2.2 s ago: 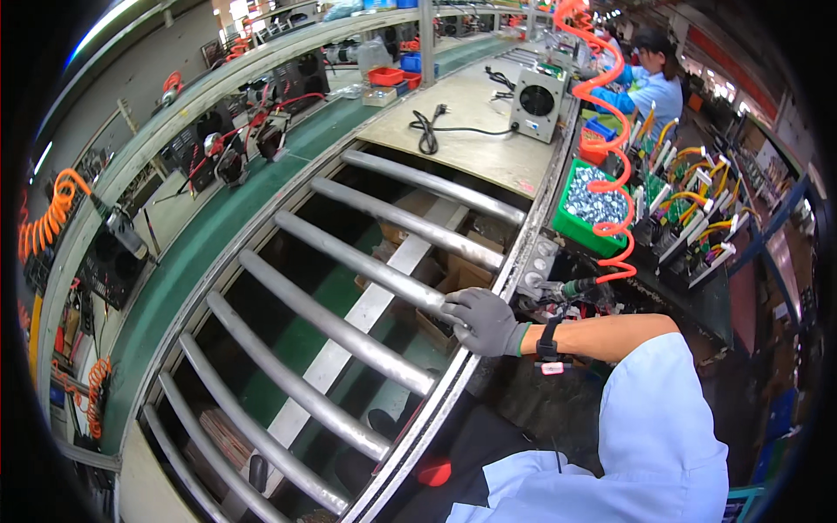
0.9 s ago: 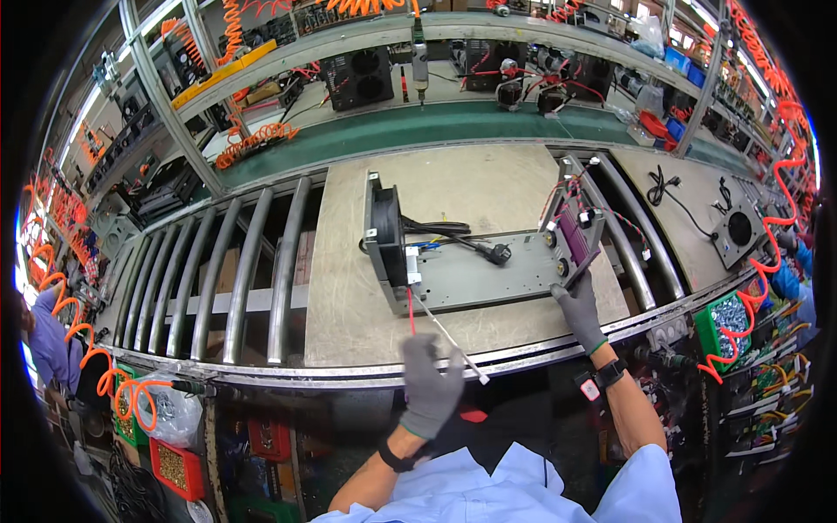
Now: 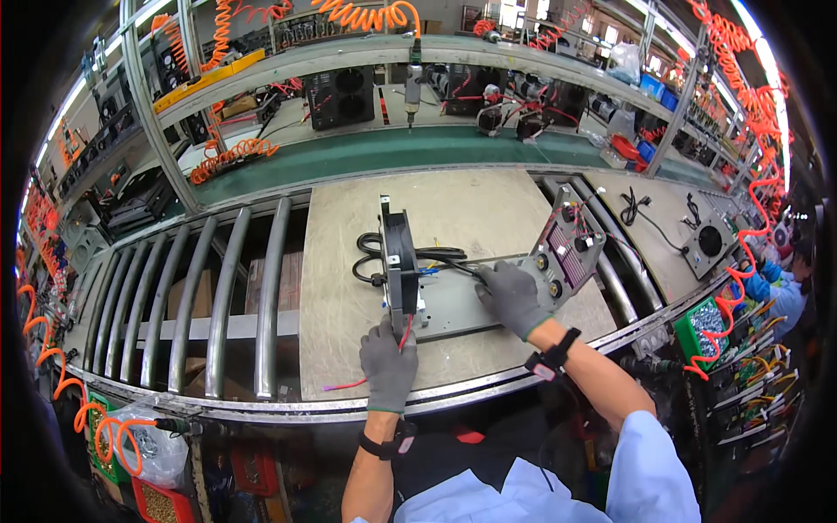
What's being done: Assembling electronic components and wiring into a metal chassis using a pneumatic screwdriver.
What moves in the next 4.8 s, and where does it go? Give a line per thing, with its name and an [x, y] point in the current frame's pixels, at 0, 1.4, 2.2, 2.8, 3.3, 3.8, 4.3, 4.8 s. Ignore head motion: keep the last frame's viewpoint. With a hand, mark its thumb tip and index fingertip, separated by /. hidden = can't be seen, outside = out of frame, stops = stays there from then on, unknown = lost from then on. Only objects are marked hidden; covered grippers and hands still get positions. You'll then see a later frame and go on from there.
grey metal chassis with fan and purple panel: [477, 288] [480, 305] [457, 327] [436, 336] [425, 334] [422, 333] [435, 326] [435, 326]
black power cord: [425, 259] [327, 291] stops
left hand: [409, 336]/[392, 322] [388, 312]/[375, 312] [352, 330]/[344, 329] [268, 443]/[249, 434] [136, 451]/[133, 444] [176, 506]/[170, 501] [163, 503]/[159, 503] [153, 498]/[150, 494]
right hand: [482, 288]/[486, 275] [512, 352]/[524, 341] [449, 347]/[447, 307] [344, 359]/[322, 304] [469, 346]/[468, 300] [488, 341]/[491, 302] outside outside

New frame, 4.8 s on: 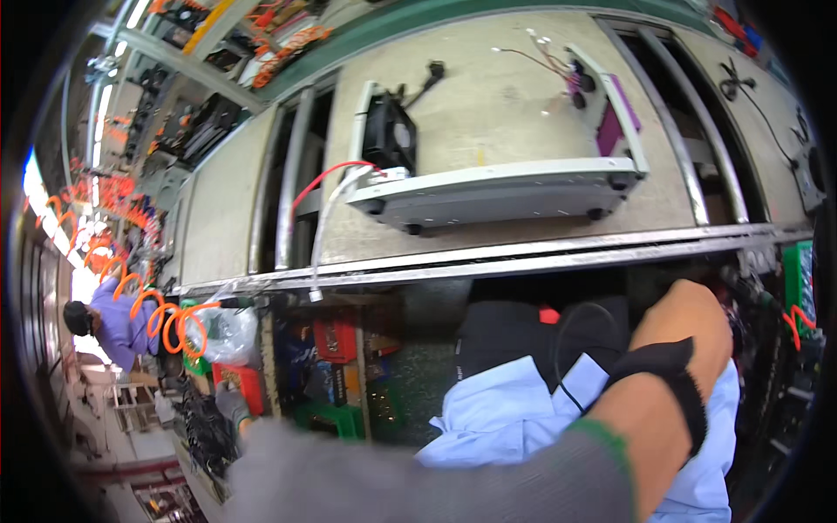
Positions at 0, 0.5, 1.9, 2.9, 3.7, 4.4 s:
silver pneumatic screwdriver with red hose: hidden hidden [750, 282] [604, 342] [528, 347] [457, 344]
left hand: [232, 379]/[230, 377] [222, 390]/[219, 388] [515, 221]/[511, 212] [513, 257]/[522, 252] [438, 305]/[454, 305] [387, 321]/[393, 311]
right hand: outside outside/[361, 511] [742, 301]/[753, 292] [613, 386]/[628, 365] [534, 390]/[525, 374] [464, 388]/[464, 359]

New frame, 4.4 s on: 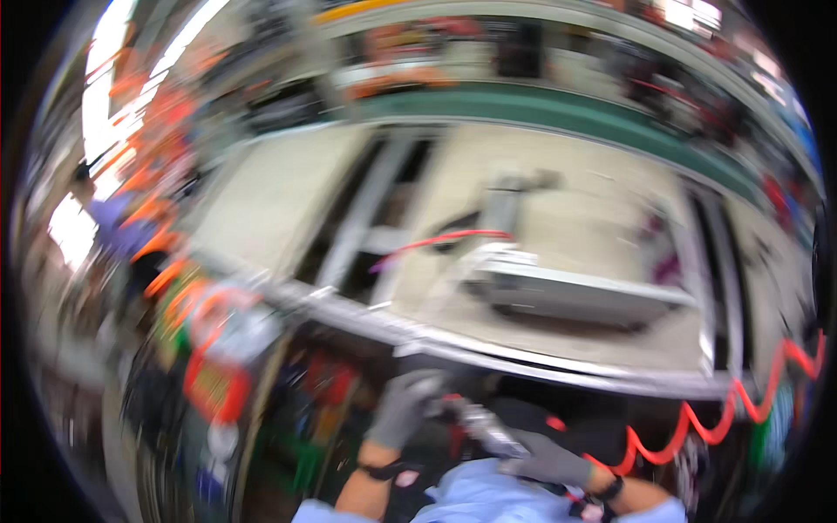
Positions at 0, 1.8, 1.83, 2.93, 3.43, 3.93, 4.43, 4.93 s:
silver pneumatic screwdriver with red hose: [488, 429] [558, 413] [563, 413] [620, 417] [618, 412] [621, 398] [612, 414] [615, 398]
left hand: [436, 390]/[441, 382] [237, 303]/[231, 299] [234, 305]/[228, 300] [538, 326]/[536, 322] [481, 342]/[479, 337] [236, 334]/[232, 333] [531, 344]/[536, 339] [591, 305]/[595, 296]
right hand: [496, 471]/[493, 444] [548, 451]/[560, 426] [551, 449]/[563, 425] [602, 447]/[610, 436] [601, 440]/[610, 422] [607, 426]/[614, 414] [593, 441]/[604, 430] [594, 429]/[601, 418]

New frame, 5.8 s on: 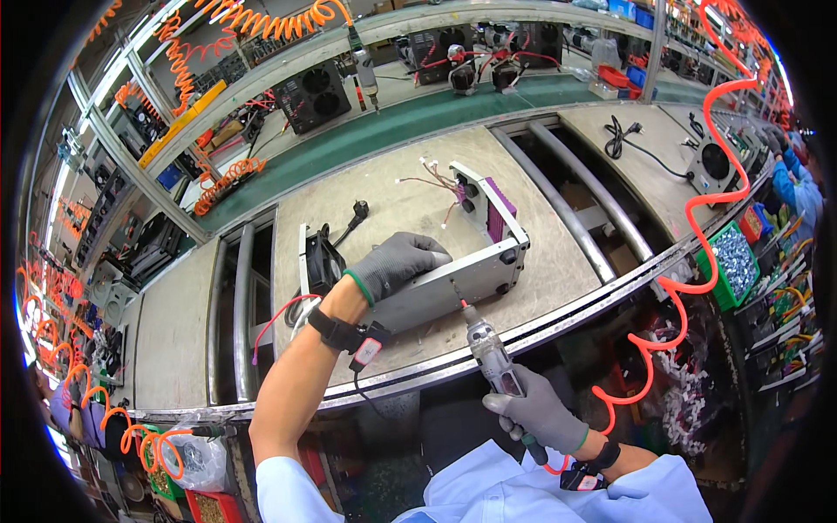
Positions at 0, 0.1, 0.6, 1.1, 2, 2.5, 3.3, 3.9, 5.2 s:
silver pneumatic screwdriver with red hose: [494, 362] [492, 364] [486, 367] [488, 360] [504, 396] [474, 428] [433, 385] [419, 383] [407, 390]
left hand: [445, 260]/[447, 265] [447, 262]/[449, 267] [443, 269]/[446, 273] [450, 262]/[448, 269] [442, 333]/[449, 333] [409, 374]/[414, 381] [364, 347]/[366, 340] [376, 286]/[372, 288] [384, 295]/[371, 302]
right hand: [487, 399]/[497, 391] [486, 399]/[495, 393] [486, 389]/[482, 397] [488, 380]/[483, 388] [506, 429]/[513, 417] [487, 461]/[488, 449] [434, 418]/[443, 409] [419, 417]/[426, 417] [406, 410]/[409, 420]

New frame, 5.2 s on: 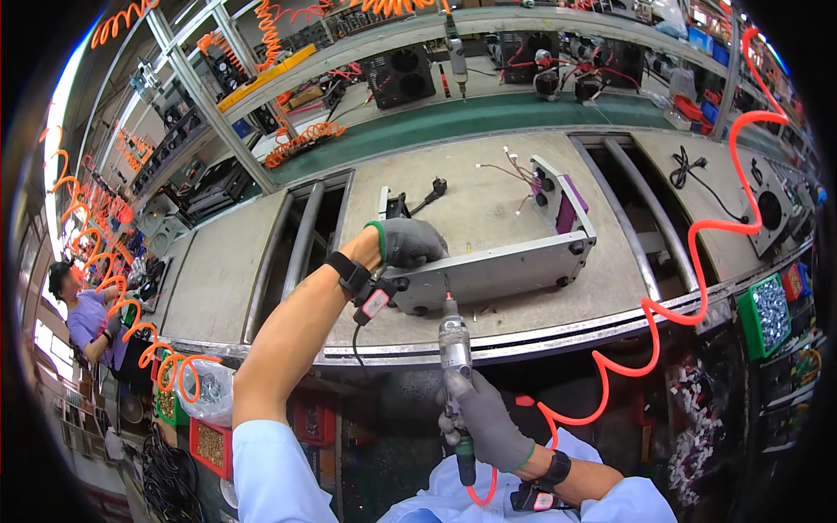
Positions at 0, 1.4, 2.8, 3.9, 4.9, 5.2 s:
silver pneumatic screwdriver with red hose: [455, 357] [526, 392] [487, 372] [472, 368] [485, 376] [539, 377]
left hand: [450, 265]/[437, 269] [487, 322]/[489, 333] [422, 276]/[424, 267] [447, 290]/[446, 285] [462, 240]/[452, 239] [500, 311]/[497, 308]
right hand: [449, 376]/[448, 388] [528, 422]/[531, 409] [479, 398]/[485, 397] [466, 392]/[468, 394] [479, 397]/[484, 400] [531, 406]/[537, 404]

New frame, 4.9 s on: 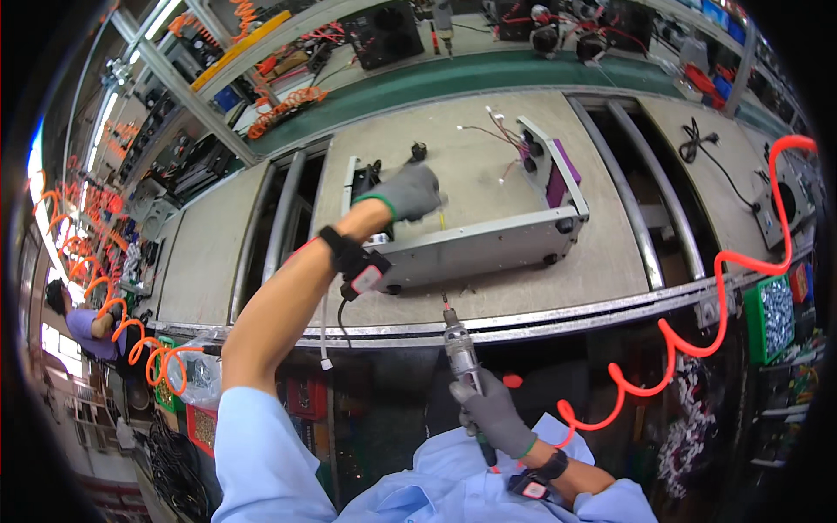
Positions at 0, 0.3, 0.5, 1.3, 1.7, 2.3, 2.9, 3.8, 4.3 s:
grey metal chassis with fan and purple panel: [471, 246] [471, 246] [471, 246] [471, 246] [471, 246] [471, 246] [471, 246] [466, 261] [469, 265]
silver pneumatic screwdriver with red hose: [463, 362] [522, 366] [530, 364] [501, 385] [504, 387] [524, 342] [521, 338] [510, 347] [509, 348]
left hand: [440, 212]/[431, 210] [480, 294]/[478, 289] [479, 292]/[475, 287] [463, 308]/[465, 316] [463, 311]/[465, 322] [464, 294]/[459, 289] [466, 190]/[471, 191] [498, 258]/[497, 260] [491, 259]/[487, 265]
right hand: [455, 387]/[462, 387] [511, 398]/[519, 393] [519, 396]/[526, 391] [497, 419]/[506, 401] [501, 422]/[507, 413] [518, 370]/[521, 371] [513, 366]/[516, 369] [502, 374]/[504, 373] [500, 375]/[503, 374]

